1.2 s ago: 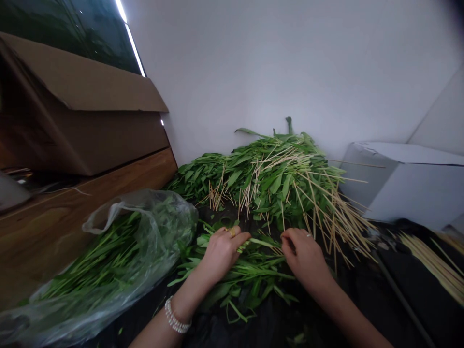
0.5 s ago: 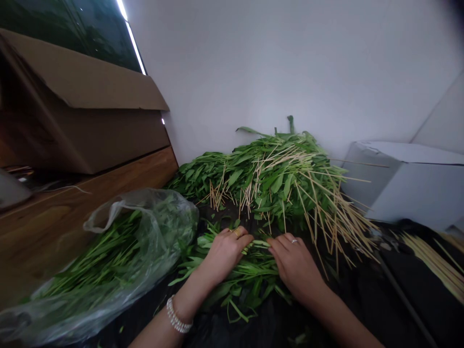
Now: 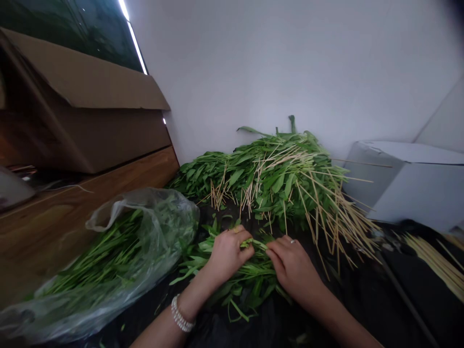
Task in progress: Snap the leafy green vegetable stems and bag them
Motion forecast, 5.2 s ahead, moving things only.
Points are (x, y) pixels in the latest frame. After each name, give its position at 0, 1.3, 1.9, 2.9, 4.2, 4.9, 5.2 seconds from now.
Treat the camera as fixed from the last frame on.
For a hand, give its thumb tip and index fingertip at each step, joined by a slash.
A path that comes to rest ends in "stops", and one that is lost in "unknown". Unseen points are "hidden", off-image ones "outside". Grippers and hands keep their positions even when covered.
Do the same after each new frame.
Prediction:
bundle of snapped leafy green stems: (231, 247) (230, 247) (195, 232) (210, 232) (222, 237) stops
sprigs of untrimmed leafy greens: (257, 246) (260, 242) (247, 247) (252, 213) (251, 222) (254, 232) (253, 233)
left hand: (249, 243)/(252, 246) (250, 239)/(255, 234) (181, 194)/(185, 192) (218, 197)/(218, 196) (234, 224)/(243, 218) (236, 230)/(244, 223) (236, 228)/(242, 223)
right hand: (270, 250)/(265, 254) (280, 243)/(274, 249) (276, 244)/(274, 247) (280, 235)/(280, 237) (280, 239)/(281, 235) (281, 241)/(279, 239) (279, 239)/(278, 237)

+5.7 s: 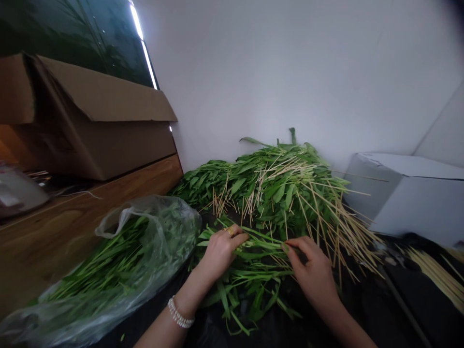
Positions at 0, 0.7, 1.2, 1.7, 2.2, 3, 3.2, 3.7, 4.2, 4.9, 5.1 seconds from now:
bundle of snapped leafy green stems: (225, 246) (212, 247) (226, 245) (226, 247) (228, 250) (228, 247) (212, 242) (224, 244) (231, 251) (231, 251) (216, 243)
left hand: (236, 242)/(250, 239) (218, 220)/(221, 221) (238, 231)/(240, 229) (247, 243)/(250, 237) (249, 248)/(252, 246) (244, 245)/(247, 242) (220, 222)/(225, 221) (236, 230)/(239, 227) (251, 247)/(256, 242) (247, 248)/(252, 246) (227, 227)/(231, 226)
right hand: (287, 246)/(284, 248) (284, 249)/(282, 252) (284, 248)/(281, 249) (280, 254)/(277, 255) (279, 254)/(275, 257) (276, 255)/(273, 258) (283, 249)/(282, 252) (283, 248)/(280, 245) (277, 253)/(273, 254) (273, 257)/(270, 258) (281, 250)/(279, 251)

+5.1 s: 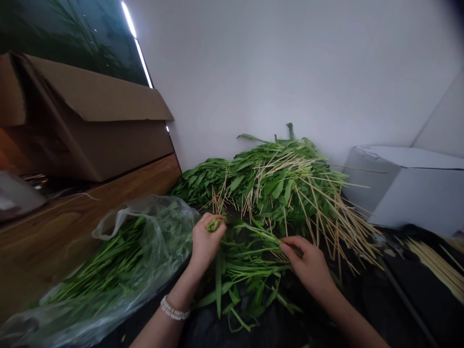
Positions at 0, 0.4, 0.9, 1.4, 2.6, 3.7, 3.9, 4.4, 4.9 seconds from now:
bundle of snapped leafy green stems: (215, 240) (218, 239) (233, 249) (233, 253) (231, 247) (218, 239) (219, 239) (234, 254) (236, 256)
sprigs of untrimmed leafy greens: (258, 235) (257, 223) (259, 240) (259, 248) (259, 243) (253, 235) (256, 233) (261, 238) (264, 248)
left hand: (226, 224)/(230, 223) (225, 221)/(227, 221) (251, 243)/(257, 238) (256, 251)/(259, 245) (249, 239)/(253, 235) (227, 221)/(232, 222) (229, 221)/(230, 221) (250, 244)/(260, 233) (261, 253)/(269, 247)
right hand: (280, 245)/(279, 246) (282, 241)/(280, 240) (278, 246)/(274, 246) (274, 250)/(269, 249) (275, 251)/(271, 249) (281, 246)/(276, 248) (282, 245)/(278, 252) (278, 247)/(278, 254) (274, 253)/(271, 259)

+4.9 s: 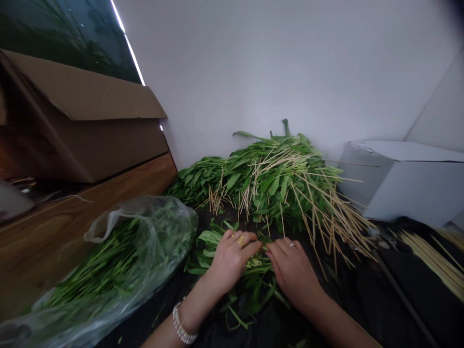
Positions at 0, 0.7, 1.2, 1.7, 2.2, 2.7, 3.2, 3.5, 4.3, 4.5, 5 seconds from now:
bundle of snapped leafy green stems: (232, 254) (233, 251) (200, 233) (202, 233) (221, 245) (225, 251) (230, 248) (207, 231) (189, 229) (191, 228) (218, 244)
sprigs of untrimmed leafy greens: (260, 246) (259, 247) (250, 261) (249, 249) (253, 228) (259, 247) (257, 254) (252, 266) (243, 261) (247, 236) (251, 235)
left hand: (257, 251)/(265, 245) (253, 243)/(258, 247) (202, 211)/(208, 210) (213, 217)/(209, 206) (239, 236)/(243, 232) (253, 250)/(259, 241) (244, 241)/(248, 240) (217, 217)/(220, 214) (195, 212)/(198, 210) (201, 213)/(201, 209) (242, 238)/(247, 234)
right hand: (269, 250)/(267, 256) (274, 249)/(267, 255) (275, 251)/(270, 255) (276, 246)/(273, 250) (277, 244)/(273, 244) (272, 249)/(268, 252) (273, 250)/(272, 259) (298, 234)/(295, 235) (274, 258)/(272, 262) (285, 239)/(285, 241) (282, 241)/(281, 241)

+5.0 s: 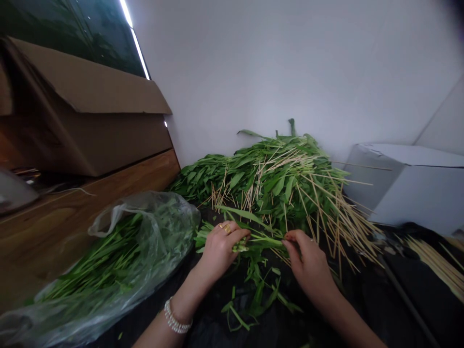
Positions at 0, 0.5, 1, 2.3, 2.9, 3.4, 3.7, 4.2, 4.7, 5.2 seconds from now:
bundle of snapped leafy green stems: (221, 243) (222, 241) (199, 223) (221, 235) (224, 241) (227, 245) (227, 245) (213, 233) (227, 245) (228, 247)
sprigs of untrimmed leafy greens: (256, 235) (254, 235) (253, 233) (254, 238) (257, 237) (258, 244) (258, 244) (263, 231) (260, 239) (262, 248)
left hand: (246, 237)/(251, 234) (243, 240)/(246, 236) (207, 210)/(210, 208) (231, 229)/(236, 228) (245, 236)/(248, 234) (255, 251)/(258, 244) (250, 246)/(253, 242) (224, 219)/(228, 219) (250, 239)/(255, 232) (258, 249)/(260, 243)
right hand: (287, 242)/(285, 242) (282, 244)/(279, 242) (285, 242)/(281, 245) (278, 246)/(275, 249) (279, 244)/(275, 243) (276, 249)/(270, 244) (275, 250)/(269, 247) (286, 241)/(282, 243) (278, 248)/(274, 249) (270, 255)/(265, 240)

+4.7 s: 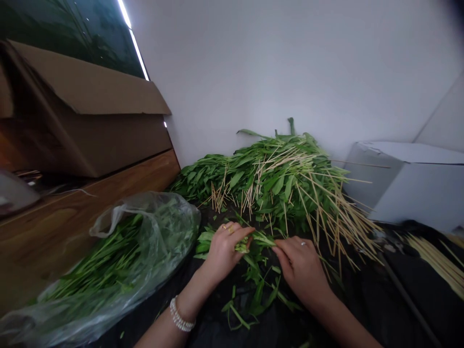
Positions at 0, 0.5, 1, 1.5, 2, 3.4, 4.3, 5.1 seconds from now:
bundle of snapped leafy green stems: (226, 245) (228, 246) (228, 246) (225, 245) (229, 249) (212, 232) (230, 248) (229, 249)
sprigs of untrimmed leafy greens: (259, 238) (261, 247) (263, 245) (257, 237) (259, 243) (263, 236) (264, 249) (263, 250)
left hand: (249, 238)/(255, 231) (257, 248)/(260, 242) (256, 248)/(259, 244) (253, 243)/(256, 239) (253, 249)/(259, 245) (222, 217)/(224, 216) (257, 250)/(262, 244) (259, 255)/(264, 247)
right hand: (277, 247)/(273, 248) (269, 254)/(265, 239) (281, 244)/(279, 250) (275, 248)/(271, 247) (269, 252)/(267, 256) (279, 245)/(275, 249) (275, 252)/(268, 252) (273, 253)/(268, 255)

